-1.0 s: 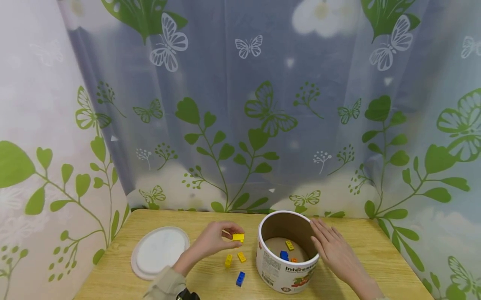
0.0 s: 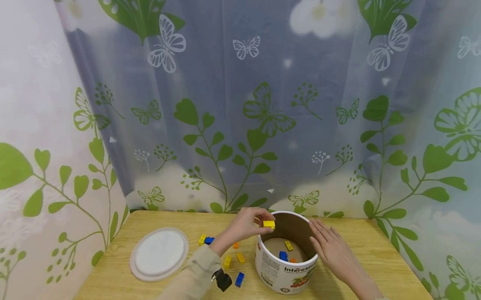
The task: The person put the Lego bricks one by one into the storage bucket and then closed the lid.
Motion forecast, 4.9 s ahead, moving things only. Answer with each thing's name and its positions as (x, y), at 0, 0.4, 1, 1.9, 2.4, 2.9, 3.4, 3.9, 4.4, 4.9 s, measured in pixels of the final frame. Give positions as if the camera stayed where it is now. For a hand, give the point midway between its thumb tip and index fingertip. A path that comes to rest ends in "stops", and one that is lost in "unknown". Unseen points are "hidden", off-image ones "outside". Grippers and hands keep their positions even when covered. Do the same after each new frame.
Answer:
yellow Lego brick: (269, 224) (277, 222) (279, 224) (280, 243) stops
blue Lego brick: (240, 279) (240, 279) (240, 279) (240, 279) (240, 279) (240, 279) (240, 279) (240, 277) (240, 272) (240, 255)
left hand: (272, 222) (279, 220) (280, 222) (270, 213) (259, 218) (251, 237) (246, 262) (245, 272) (244, 267) (244, 250)

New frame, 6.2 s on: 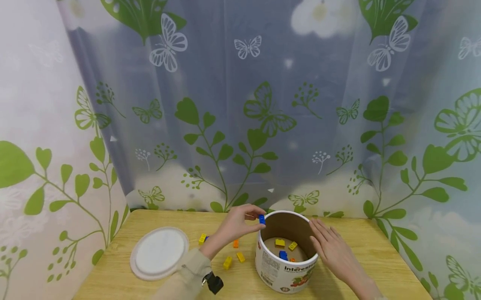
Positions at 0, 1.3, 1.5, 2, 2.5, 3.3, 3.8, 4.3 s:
blue Lego brick: (262, 219) (287, 256) stops
left hand: (264, 217) (280, 222) (279, 218) (268, 213) (254, 220) (237, 247) (232, 258) (232, 253)

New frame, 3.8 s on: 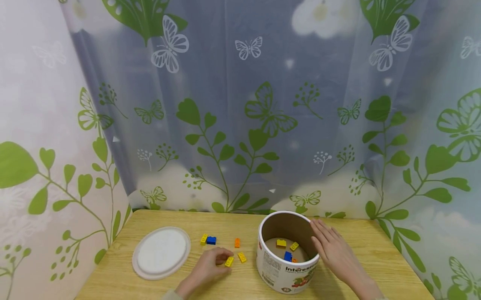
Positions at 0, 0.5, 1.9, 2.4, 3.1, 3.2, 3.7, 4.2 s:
yellow Lego brick: (229, 261) (230, 257) (243, 224) (254, 219) (276, 224) (278, 225) (277, 239) (276, 252)
left hand: (233, 258) (233, 254) (245, 222) (257, 217) (277, 222) (279, 223) (281, 224) (275, 215)

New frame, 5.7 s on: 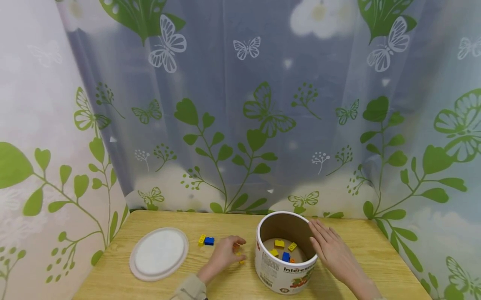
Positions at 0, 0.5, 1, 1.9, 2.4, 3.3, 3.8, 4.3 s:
golden yellow Lego brick: (241, 261) (240, 257) (240, 250) (242, 230) (261, 222) (284, 227) (279, 251) (279, 251)
left hand: (246, 245) (244, 253) (243, 246) (246, 226) (264, 219) (286, 225) (284, 219) (274, 211)

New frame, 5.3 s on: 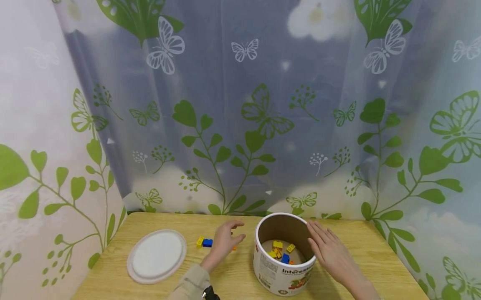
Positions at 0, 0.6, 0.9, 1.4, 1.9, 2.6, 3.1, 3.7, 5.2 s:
orange Lego brick: (234, 247) (233, 243) (233, 244) (236, 236) (240, 230) (255, 227) (277, 224) (283, 228) (283, 250)
left hand: (244, 226) (237, 239) (235, 239) (238, 234) (241, 227) (256, 224) (277, 222) (282, 225) (252, 208)

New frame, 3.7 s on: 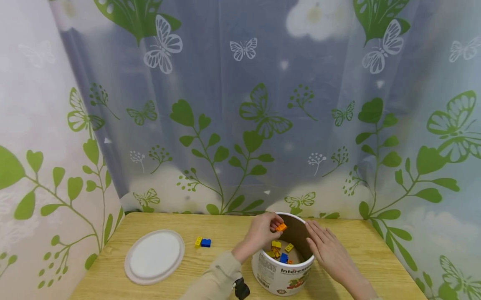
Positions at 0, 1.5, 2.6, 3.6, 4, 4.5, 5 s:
orange Lego brick: (281, 227) (282, 250) stops
blue Lego brick: (206, 242) (206, 242) (206, 242) (212, 238) (219, 232) (231, 226) (257, 222)
left hand: (281, 224) (251, 207) (217, 231) (218, 234) (226, 228) (237, 222) (261, 218)

